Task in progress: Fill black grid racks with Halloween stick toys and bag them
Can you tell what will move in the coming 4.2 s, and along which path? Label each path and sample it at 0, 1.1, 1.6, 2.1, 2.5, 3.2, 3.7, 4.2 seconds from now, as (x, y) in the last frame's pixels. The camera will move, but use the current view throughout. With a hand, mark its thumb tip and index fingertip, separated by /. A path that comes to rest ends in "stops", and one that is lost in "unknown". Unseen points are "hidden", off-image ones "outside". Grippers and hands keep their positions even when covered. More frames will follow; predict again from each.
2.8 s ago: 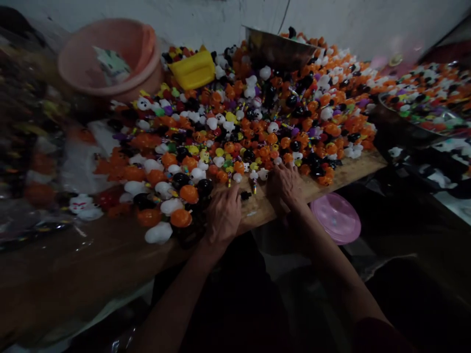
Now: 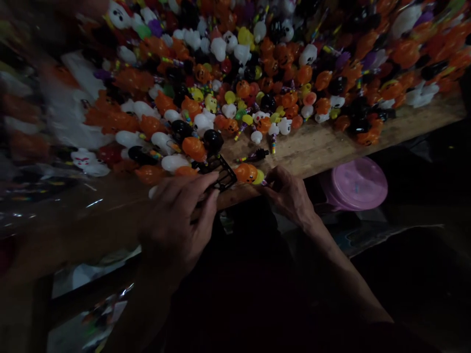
orange pumpkin stick toy with yellow collar: (248, 175) (234, 164) (250, 169) (233, 187) (219, 200) hidden hidden (250, 171)
white skull stick toy with purple collar: hidden hidden hidden hidden hidden outside outside (328, 18)
left hand: (213, 191)/(221, 175) (196, 182)/(193, 167) (195, 178)/(191, 152) (225, 212)/(201, 187) (237, 193)/(235, 185) unknown
right hand: (259, 186)/(264, 183) (216, 176)/(220, 178) (243, 181)/(241, 183) (236, 192)/(236, 198) (236, 196)/(225, 192) (305, 39)/(298, 46) outside (318, 39)/(301, 67)

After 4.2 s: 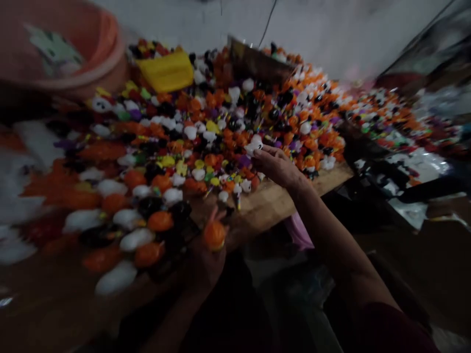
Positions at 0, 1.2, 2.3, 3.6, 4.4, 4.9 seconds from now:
orange pumpkin stick toy with yellow collar: (214, 235) outside outside (206, 301) (199, 215) (192, 217)
white skull stick toy with purple collar: (254, 148) (189, 227) (176, 228) (166, 246) (170, 234) (171, 233)
left hand: (233, 225)/(228, 212) (163, 318)/(170, 306) (178, 315)/(186, 295) (205, 308)/(203, 310) (175, 240)/(179, 223) (179, 236)/(185, 208)
right hand: (252, 152)/(247, 157) (180, 243)/(185, 237) (175, 236)/(182, 238) (193, 300)/(195, 288) (187, 226)/(188, 226) (191, 227)/(189, 230)

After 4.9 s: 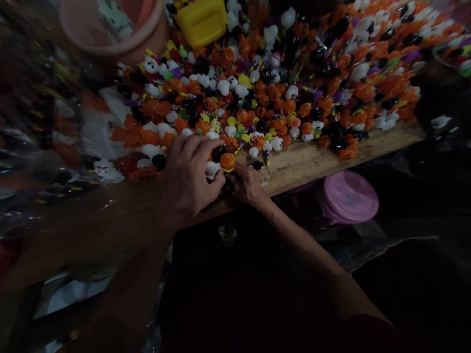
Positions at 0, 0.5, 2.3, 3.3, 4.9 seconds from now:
orange pumpkin stick toy with yellow collar: (228, 162) (228, 164) (226, 147) stops
white skull stick toy with purple collar: (212, 170) (212, 158) stops
orange pumpkin stick toy with purple collar: hidden hidden hidden (267, 153) (210, 200)
left hand: (220, 167)/(225, 142) (235, 211)/(238, 201) unknown
right hand: (226, 175)/(225, 178) (223, 178)/(225, 180) (316, 93)/(311, 95) (366, 72)/(363, 71) (243, 199)/(242, 199)

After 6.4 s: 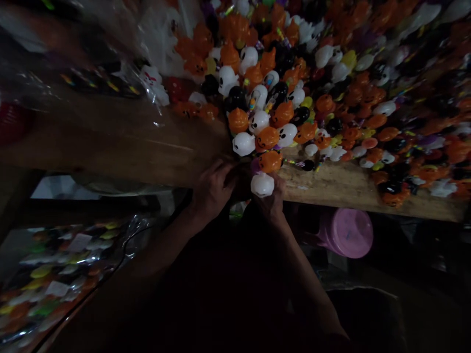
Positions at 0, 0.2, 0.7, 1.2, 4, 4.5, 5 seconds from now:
orange pumpkin stick toy with purple collar: (269, 162) (264, 160) (255, 162) (265, 167) hidden hidden hidden
white ghost stick toy: (262, 185) (260, 188) (281, 177) (301, 170) hidden hidden (256, 166)
left hand: (236, 177)/(241, 166) (241, 175)/(244, 168) (242, 174)/(243, 167) (249, 176)/(245, 173) unknown
right hand: (242, 180)/(248, 180) (241, 181)/(249, 183) (267, 185)/(271, 181) (281, 183)/(280, 187) outside outside (468, 158)/(444, 161)

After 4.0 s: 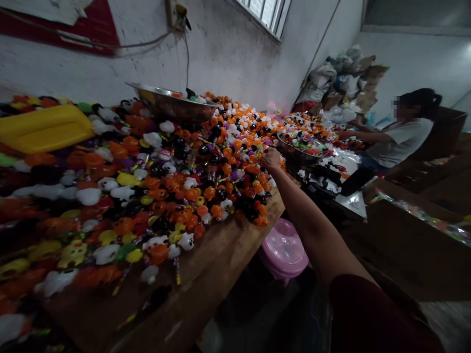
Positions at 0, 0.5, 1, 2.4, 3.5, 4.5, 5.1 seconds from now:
orange pumpkin stick toy with green collar: hidden hidden (227, 173) outside outside outside outside
right hand: (265, 155)/(263, 156) (256, 150)/(258, 151) (227, 191)/(228, 195) outside outside outside outside

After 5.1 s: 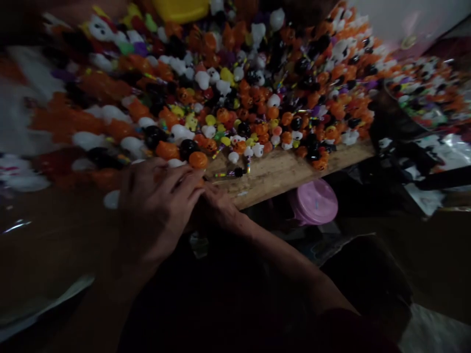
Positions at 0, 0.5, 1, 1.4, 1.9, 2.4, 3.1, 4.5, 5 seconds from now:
orange pumpkin stick toy with yellow collar: (197, 161) (197, 161) (197, 161) (197, 161) (197, 161) (197, 161) (197, 161) (197, 161) (208, 155)
white skull stick toy with purple collar: (176, 164) (176, 164) (176, 164) (176, 164) (176, 164) (176, 164) (176, 164) (176, 164) (190, 165)
orange pumpkin stick toy with purple collar: (149, 213) (149, 213) (149, 213) (149, 213) (149, 213) (149, 213) (149, 213) (149, 213) (157, 207)
orange pumpkin stick toy with green collar: (191, 180) (194, 188) (201, 189) (201, 189) (201, 189) (201, 189) (201, 189) (201, 189) (204, 180)
white ghost stick toy with purple collar: hidden hidden hidden hidden hidden (329, 106) (247, 187) (220, 175) (221, 170)
black grid rack: (162, 174) (162, 174) (162, 174) (162, 174) (162, 174) (162, 174) (162, 174) (162, 174) (178, 176)
left hand: (205, 190)/(213, 169) (202, 195)/(211, 170) (244, 209)/(255, 203) (242, 194)/(243, 191) (237, 190)/(239, 189) (238, 189)/(240, 187) (256, 193)/(252, 169) unknown
right hand: (198, 202)/(193, 198) (203, 205)/(198, 202) (330, 128)/(323, 128) (325, 124)/(322, 115) (314, 121)/(308, 115) (348, 106)/(344, 110) (257, 200)/(249, 196) (212, 182)/(210, 188) (218, 187)/(211, 187)

